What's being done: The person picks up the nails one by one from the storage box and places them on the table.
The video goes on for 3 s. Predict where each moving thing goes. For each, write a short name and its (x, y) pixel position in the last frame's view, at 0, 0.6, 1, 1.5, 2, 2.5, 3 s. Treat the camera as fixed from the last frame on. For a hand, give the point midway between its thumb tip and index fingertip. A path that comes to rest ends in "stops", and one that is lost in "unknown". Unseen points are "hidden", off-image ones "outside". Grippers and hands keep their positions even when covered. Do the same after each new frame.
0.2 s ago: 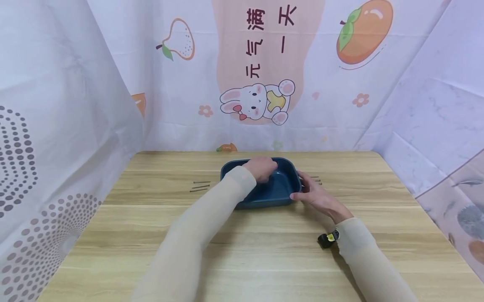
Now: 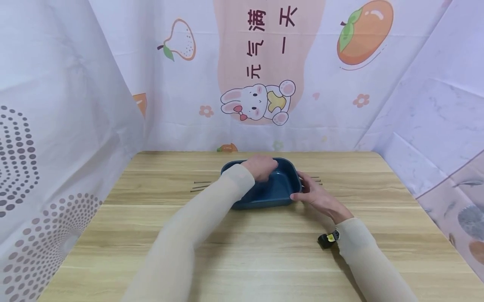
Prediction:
thin dark metal nail: hidden hidden hidden hidden hidden (211, 195) (202, 192)
left hand: (270, 175) (259, 173) (247, 177) (234, 185) (217, 193) (203, 199) (196, 196)

